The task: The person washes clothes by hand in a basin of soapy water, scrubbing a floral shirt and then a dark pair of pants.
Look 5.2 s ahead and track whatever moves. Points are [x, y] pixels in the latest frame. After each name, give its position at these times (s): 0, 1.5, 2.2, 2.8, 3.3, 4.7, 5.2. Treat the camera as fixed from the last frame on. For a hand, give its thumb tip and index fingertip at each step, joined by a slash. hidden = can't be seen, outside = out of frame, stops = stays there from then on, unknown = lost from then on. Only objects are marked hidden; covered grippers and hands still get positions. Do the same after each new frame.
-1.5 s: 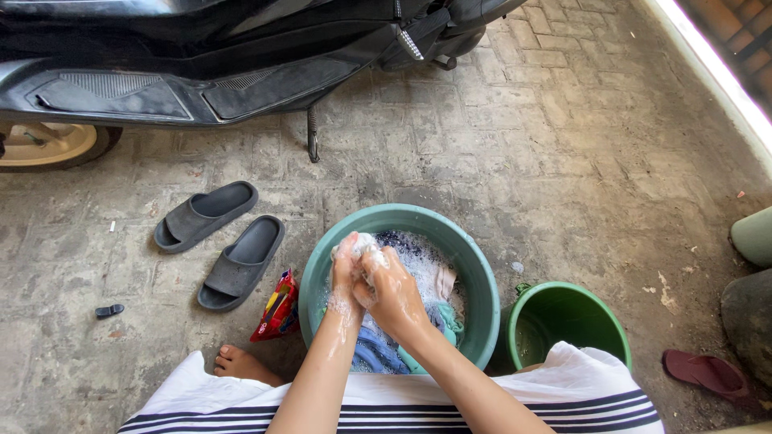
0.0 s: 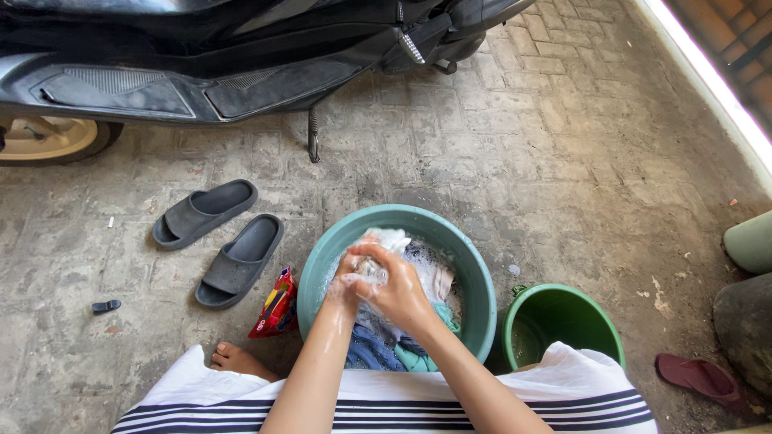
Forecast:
white floral shirt: [378, 263] [405, 262] [393, 258] [389, 257] [393, 254] [405, 259] [401, 254]
left hand: [367, 237]/[384, 244] [386, 246]/[408, 240] [384, 244]/[393, 246] [385, 236]/[389, 229] [374, 235]/[383, 234] [395, 234]/[406, 229] [375, 249]/[404, 250]
right hand: [360, 282]/[361, 252] [398, 240]/[395, 221] [384, 257]/[383, 261] [411, 242]/[416, 247] [397, 245]/[397, 217] [401, 231]/[394, 213] [384, 245]/[397, 238]

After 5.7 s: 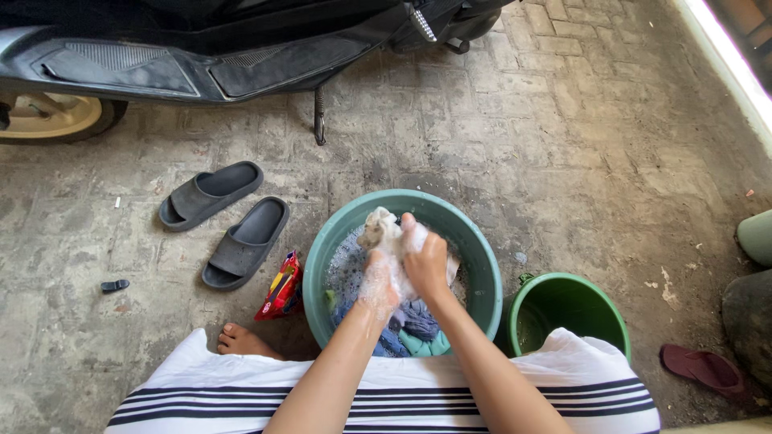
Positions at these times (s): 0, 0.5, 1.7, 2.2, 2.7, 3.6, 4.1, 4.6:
white floral shirt: [388, 241] [386, 239] [373, 238] [382, 235] [408, 252] [378, 253] [382, 252] [400, 247]
left hand: [392, 225]/[413, 232] [377, 224]/[394, 227] [349, 215]/[378, 214] [347, 219]/[381, 213] [385, 212]/[400, 212] [339, 227]/[375, 221] [370, 220]/[401, 221] [416, 234]/[411, 243]
right hand: [401, 226]/[405, 239] [402, 219]/[404, 231] [345, 273]/[357, 251] [371, 260]/[380, 256] [426, 201]/[407, 203] [343, 297]/[345, 282] [380, 249]/[380, 255] [428, 222]/[432, 195]

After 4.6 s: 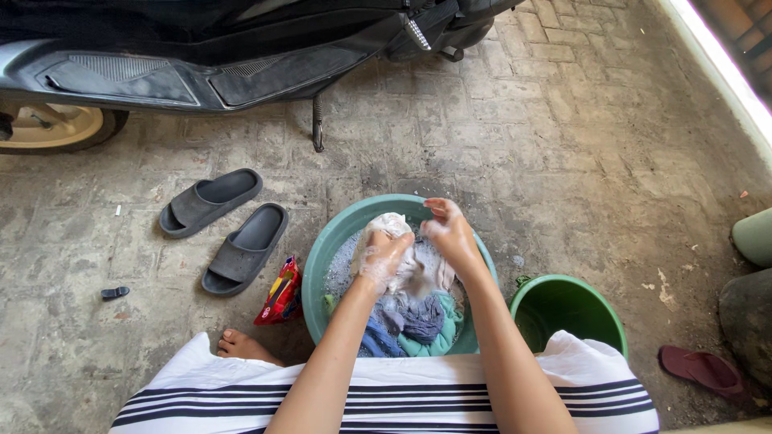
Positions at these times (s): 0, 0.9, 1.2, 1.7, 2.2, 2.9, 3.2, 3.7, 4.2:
white floral shirt: [396, 250] [360, 257] [402, 253] [400, 256] [402, 262] [400, 272] [386, 266] [412, 254] [403, 262]
left hand: [411, 236]/[407, 245] [346, 222]/[369, 222] [387, 235]/[404, 239] [388, 221]/[409, 228] [376, 219]/[400, 222] [392, 228]/[403, 229] [368, 230]/[391, 238] [382, 206]/[388, 201] [378, 205]/[387, 201]
right hand: [423, 224]/[427, 198] [341, 290]/[341, 264] [410, 216]/[410, 234] [410, 219]/[407, 239] [399, 244]/[404, 222] [395, 221]/[399, 235] [366, 249]/[380, 239] [446, 195]/[438, 207] [409, 213]/[410, 209]

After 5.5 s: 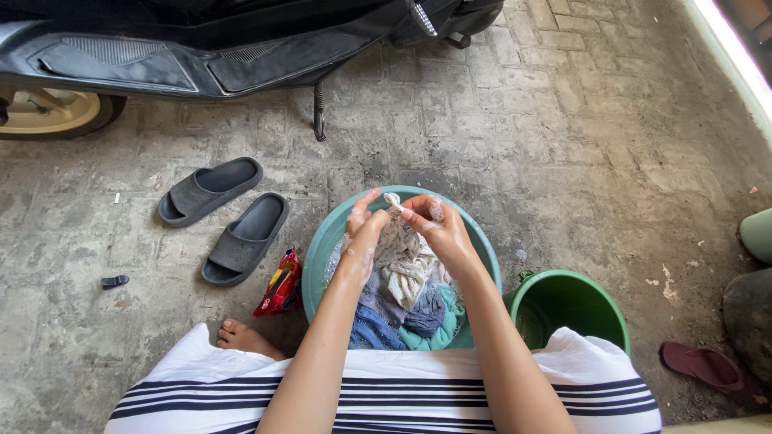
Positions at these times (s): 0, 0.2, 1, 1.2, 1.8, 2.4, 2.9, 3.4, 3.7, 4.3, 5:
left hand: [384, 216]/[376, 193] [400, 210]/[405, 204] [400, 206]/[407, 206] [399, 205]/[405, 206] [398, 206]/[403, 204] [395, 206]/[401, 197] [399, 210]/[403, 204] [394, 208]/[399, 205] [396, 207]/[400, 199] [402, 212]/[396, 195] [400, 206]/[401, 191]
right hand: [403, 213]/[404, 212] [408, 212]/[407, 209] [417, 206]/[423, 200] [410, 213]/[413, 207] [411, 210]/[416, 210] [410, 209]/[412, 207] [411, 213]/[416, 207] [430, 200]/[424, 203] [420, 206]/[415, 203] [413, 211]/[417, 203] [408, 213]/[416, 211]

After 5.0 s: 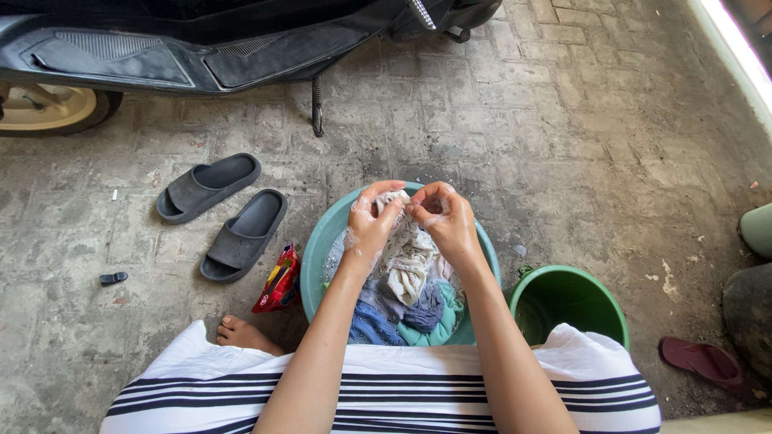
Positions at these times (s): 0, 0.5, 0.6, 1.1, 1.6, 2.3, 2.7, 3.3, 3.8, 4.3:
white floral shirt: [407, 251] [406, 251] [407, 250] [406, 250] [407, 252] [396, 246] [401, 247] [401, 237] [399, 234] [417, 215]
left hand: [400, 201]/[401, 185] [401, 201]/[402, 197] [396, 200]/[397, 196] [395, 201]/[394, 197] [395, 203]/[388, 195] [385, 202]/[377, 182] [394, 206]/[390, 182] [372, 185]/[360, 185] [397, 197]/[382, 169] [381, 219]/[363, 202]
right hand: [408, 208]/[417, 205] [413, 208]/[427, 193] [414, 208]/[425, 193] [411, 208]/[415, 200] [409, 212]/[417, 208] [420, 198]/[423, 196] [410, 209]/[415, 205] [429, 204]/[428, 202] [415, 202]/[414, 198] [504, 163]/[499, 156]

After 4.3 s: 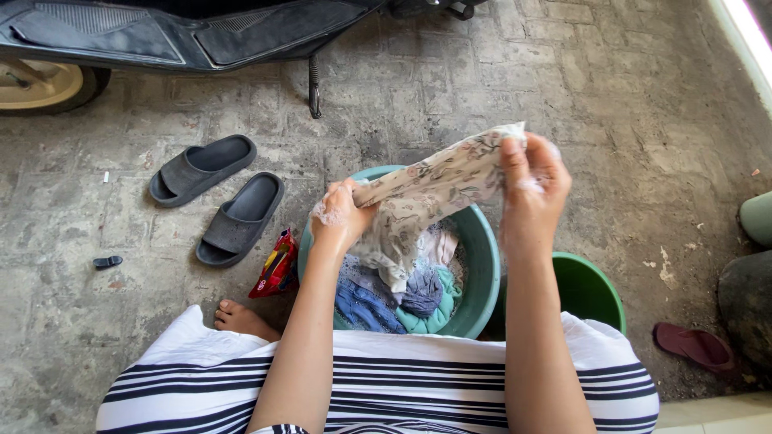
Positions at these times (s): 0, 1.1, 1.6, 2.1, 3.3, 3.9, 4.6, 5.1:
white floral shirt: [416, 199] [393, 218] [396, 235] [415, 206] [395, 245] [384, 254] [419, 236] [383, 222]
left hand: [379, 203]/[360, 186] [363, 169]/[366, 139] [406, 195]/[405, 173] [367, 201]/[345, 172] [359, 286]/[377, 252] [349, 265]/[346, 247] [378, 205]/[362, 205] [367, 220]/[387, 216]
right hand: [507, 145]/[502, 137] [427, 233]/[412, 172] [413, 224]/[413, 181] [495, 156]/[487, 149] [410, 256]/[399, 219] [411, 246]/[409, 246] [421, 206]/[423, 190] [375, 250]/[384, 217]

